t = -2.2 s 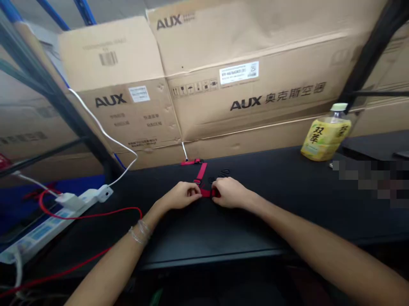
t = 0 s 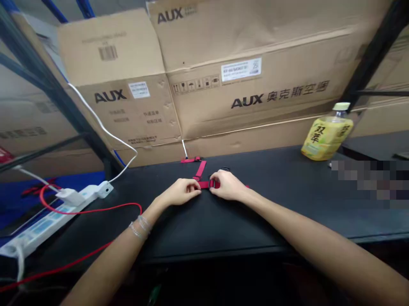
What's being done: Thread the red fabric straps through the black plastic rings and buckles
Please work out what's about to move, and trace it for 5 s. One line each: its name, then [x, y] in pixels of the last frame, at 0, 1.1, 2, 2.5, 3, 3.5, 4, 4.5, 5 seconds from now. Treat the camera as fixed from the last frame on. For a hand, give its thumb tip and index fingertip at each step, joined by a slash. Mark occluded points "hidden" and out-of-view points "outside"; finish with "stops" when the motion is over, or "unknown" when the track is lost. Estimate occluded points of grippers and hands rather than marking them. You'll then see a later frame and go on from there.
red fabric strap with black buckle: [206, 184] [202, 179] [200, 180] [201, 196] [204, 182] [204, 183] [203, 185] [199, 179] [194, 176]
left hand: [202, 192]/[201, 192] [199, 182]/[198, 178] [198, 177]/[198, 186] [206, 193]/[202, 202] unknown
right hand: [213, 189]/[211, 182] [204, 186]/[205, 181] [206, 187]/[211, 187] [204, 183]/[208, 163] [202, 192]/[201, 190] [210, 184]/[206, 182] [213, 187]/[198, 172] [204, 189]/[199, 168] [204, 196]/[203, 180]

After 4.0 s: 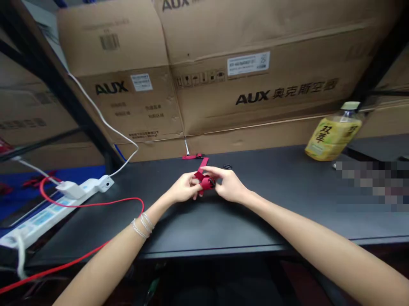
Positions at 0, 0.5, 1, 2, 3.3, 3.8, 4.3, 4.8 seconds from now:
red fabric strap with black buckle: [204, 182] [201, 176] [195, 172] [201, 172] [206, 172] stops
left hand: [209, 185]/[207, 180] [202, 181]/[203, 178] [197, 174]/[197, 176] [204, 176]/[199, 184] [206, 180]/[204, 175] [204, 179]/[203, 178] [204, 178]/[202, 181] [206, 181]/[204, 180]
right hand: [215, 184]/[200, 169] [205, 186]/[201, 164] [205, 192]/[205, 177] [202, 177]/[198, 177] [207, 179]/[203, 181] [208, 178]/[205, 180] [205, 178]/[206, 182] [207, 181]/[204, 178]

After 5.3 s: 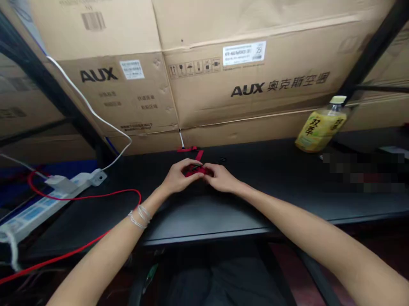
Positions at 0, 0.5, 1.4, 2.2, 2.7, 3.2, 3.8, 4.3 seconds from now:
left hand: [202, 174]/[201, 165] [198, 167]/[198, 163] [198, 166]/[198, 162] [198, 164]/[198, 164] [201, 170]/[202, 164] [199, 175]/[200, 165] stops
right hand: [202, 176]/[200, 176] [201, 174]/[202, 177] [203, 175]/[199, 174] [202, 174]/[199, 174] [204, 172]/[203, 171] [203, 176]/[202, 170] [203, 178]/[203, 168] [203, 176]/[201, 165]

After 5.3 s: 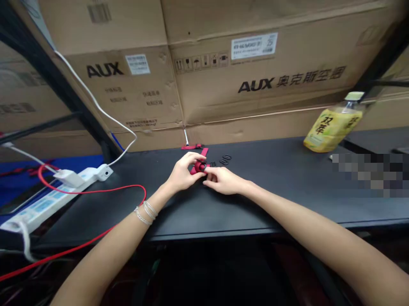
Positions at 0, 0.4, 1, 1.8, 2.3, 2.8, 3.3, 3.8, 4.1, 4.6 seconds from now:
red fabric strap with black buckle: [199, 167] [199, 167] [201, 164] [202, 162] [202, 162] [201, 162] [205, 159] [209, 156] [211, 156] [213, 154]
left hand: [204, 173]/[206, 160] [205, 172]/[207, 159] [205, 168]/[203, 158] [206, 168]/[205, 166] [206, 170]/[205, 166] [207, 171]/[206, 168] [208, 181]/[205, 161] [205, 181]/[202, 162] [203, 179]/[201, 163] [184, 171]/[188, 175]
right hand: [205, 184]/[204, 182] [205, 183]/[205, 178] [207, 178]/[204, 171] [202, 175]/[202, 167] [205, 172]/[203, 165] [205, 173]/[199, 165] [215, 156]/[214, 157] [214, 170]/[211, 149] [216, 167]/[210, 148] [220, 166]/[213, 160]

